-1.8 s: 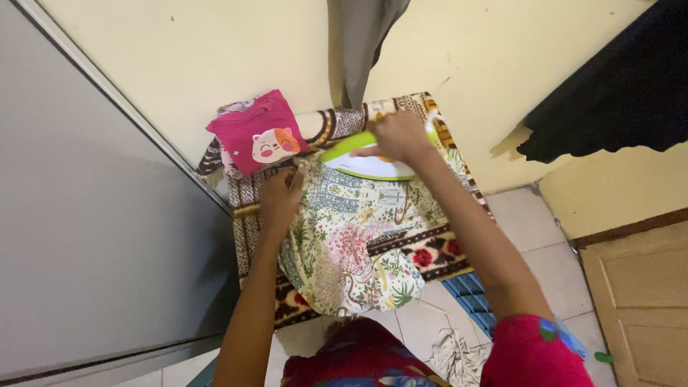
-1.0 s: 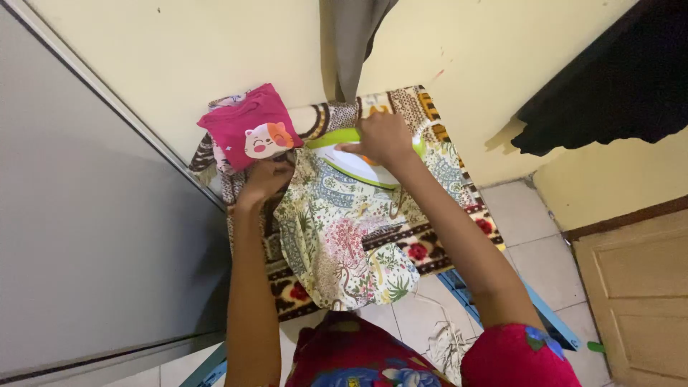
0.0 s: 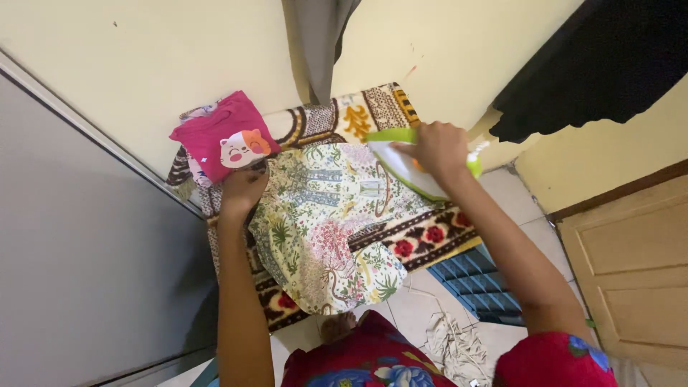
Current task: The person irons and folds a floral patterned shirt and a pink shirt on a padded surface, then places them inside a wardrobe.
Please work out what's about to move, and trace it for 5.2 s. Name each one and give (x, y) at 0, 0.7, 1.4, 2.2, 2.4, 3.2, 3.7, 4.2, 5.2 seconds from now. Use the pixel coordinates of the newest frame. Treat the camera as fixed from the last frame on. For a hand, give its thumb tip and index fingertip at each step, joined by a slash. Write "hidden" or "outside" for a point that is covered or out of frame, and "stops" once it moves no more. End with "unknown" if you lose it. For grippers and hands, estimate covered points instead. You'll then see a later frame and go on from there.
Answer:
green and white clothes iron: (419, 163) (404, 125) (404, 155) (402, 114) stops
floral patterned garment: (339, 221) (341, 218) (334, 221) (337, 219) (336, 219) (335, 218) (342, 206) (346, 205) (356, 182)
left hand: (268, 175)/(263, 179) (276, 171)/(266, 182) (268, 164)/(260, 159) (270, 174)/(271, 170) (269, 175)/(270, 173) (262, 174)/(256, 172) (288, 172)/(300, 186) (343, 226)/(339, 207) (276, 154)/(275, 149)
right hand: (388, 150)/(424, 145) (381, 125)/(409, 103) (383, 160)/(410, 138) (373, 112)/(391, 80) (381, 134)/(390, 107) (416, 257)/(407, 252) (433, 204)/(429, 217) (390, 219)/(399, 203) (438, 146)/(434, 152)

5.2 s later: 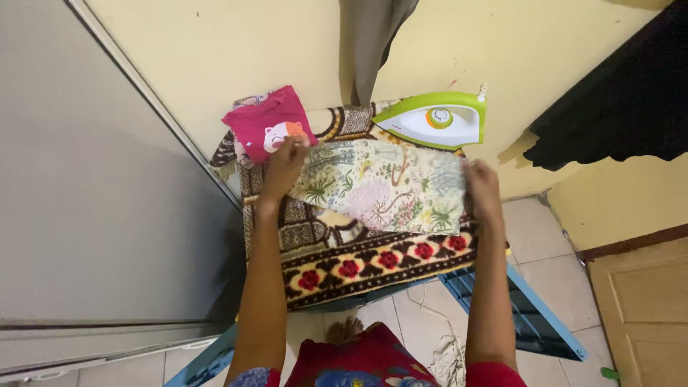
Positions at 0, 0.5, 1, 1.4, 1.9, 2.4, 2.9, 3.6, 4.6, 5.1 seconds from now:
green and white clothes iron: (434, 120) (434, 120) (434, 120) (434, 120) (434, 120) (434, 120) (434, 120) (434, 120) (433, 126) (445, 207)
floral patterned garment: (382, 186) (383, 190) (380, 189) (384, 186) (381, 190) (381, 188) (383, 194) (386, 208) (396, 208) (385, 207)
left hand: (310, 149)/(309, 144) (313, 154)/(305, 150) (347, 164)/(350, 155) (374, 193)/(378, 171) (387, 227)/(398, 215) (377, 232)/(396, 208) (385, 225)/(388, 191) (342, 234)/(360, 220) (359, 193)/(356, 171) (362, 175)/(351, 175)
right hand: (467, 163)/(462, 168) (459, 164)/(463, 167) (454, 201)/(457, 198) (457, 229)/(458, 222) (446, 170)/(462, 164) (460, 163)/(479, 156) (456, 236)/(451, 223) (454, 236)/(452, 224) (420, 119)/(447, 100) (437, 205)/(463, 185)

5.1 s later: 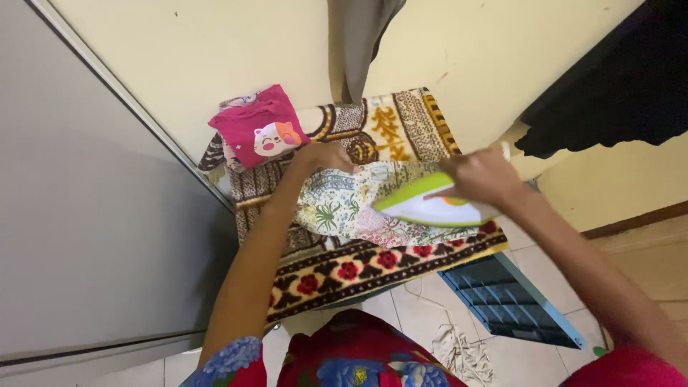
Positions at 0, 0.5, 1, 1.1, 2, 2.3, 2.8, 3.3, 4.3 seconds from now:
green and white clothes iron: (439, 200) (425, 220) (396, 216) (392, 206) (381, 220) (416, 196) (361, 177) (430, 174) (422, 181)
left hand: (354, 170)/(343, 171) (351, 165)/(344, 165) (319, 185)/(310, 175) (318, 184)/(309, 172) (304, 186)/(295, 176) (310, 182)/(298, 178) (304, 180)/(292, 177) stops
right hand: (431, 198)/(456, 177) (418, 221)/(432, 194) (386, 219)/(407, 191) (375, 212)/(400, 187) (373, 219)/(396, 196) (409, 197)/(421, 174) (348, 179)/(371, 156) (415, 169)/(443, 155) (405, 178)/(428, 160)

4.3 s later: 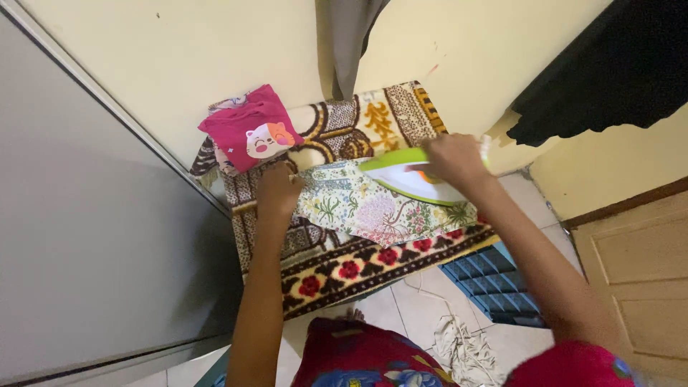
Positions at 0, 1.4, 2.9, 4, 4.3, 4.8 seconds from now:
green and white clothes iron: (421, 175) (392, 221) (416, 117) stops
left hand: (299, 178)/(289, 174) (314, 178)/(324, 171) (319, 189)/(302, 174) (338, 185)/(315, 181) (339, 199)/(317, 184) (330, 186)/(313, 188)
right hand: (404, 173)/(427, 153) (380, 222)/(407, 198) (475, 165)/(471, 156) (413, 199)/(415, 166) (407, 157)/(411, 134) (391, 112)/(424, 95)

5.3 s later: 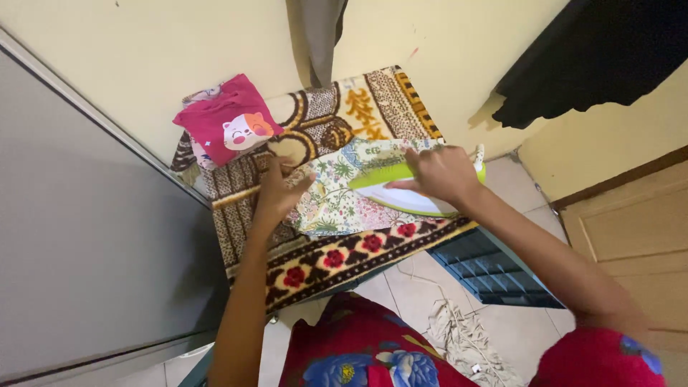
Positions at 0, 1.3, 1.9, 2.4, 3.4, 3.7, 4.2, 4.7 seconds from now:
green and white clothes iron: (416, 187) (418, 184) (377, 218) (437, 192) (462, 163) (472, 183) (478, 142) (439, 57)
floral patterned garment: (376, 188) (376, 188) (378, 187) (377, 188) (380, 187) (380, 183) (382, 184) (394, 183)
left hand: (311, 174)/(291, 166) (295, 189)/(282, 164) (293, 192)/(282, 166) (353, 193)/(348, 162) (375, 207)/(349, 170) (376, 207)/(349, 169) (375, 208)/(350, 169) (332, 177)/(323, 159)
right hand: (389, 192)/(417, 164) (395, 191)/(417, 162) (352, 228)/(378, 200) (407, 192)/(443, 177) (431, 153)/(468, 147) (443, 172)/(484, 169) (454, 123)/(491, 127) (451, 45)/(454, 57)

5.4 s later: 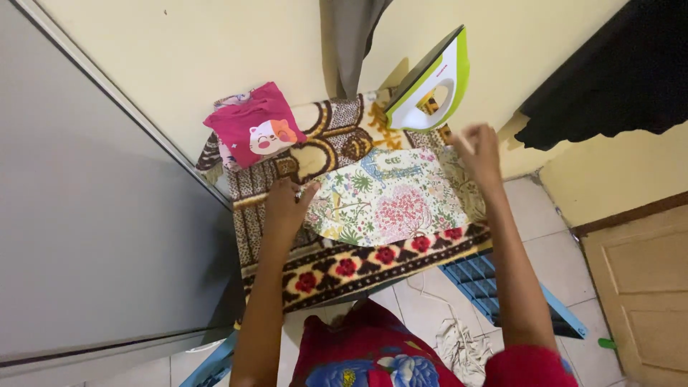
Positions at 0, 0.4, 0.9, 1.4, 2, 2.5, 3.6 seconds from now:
floral patterned garment: (396, 197) (392, 196) (364, 200) (361, 199) (380, 195) (374, 193) (375, 262)
left hand: (316, 186)/(296, 191) (317, 181)/(302, 182) (325, 190)/(300, 170) (323, 186)/(305, 169) (346, 169)/(341, 157) (359, 191)/(353, 168) (357, 309)/(376, 264)
right hand: (456, 134)/(469, 132) (456, 192)/(479, 182) (363, 213)/(360, 187) (366, 188)/(368, 175) (360, 208)/(358, 189) (380, 210)/(375, 193) (366, 318)/(383, 263)

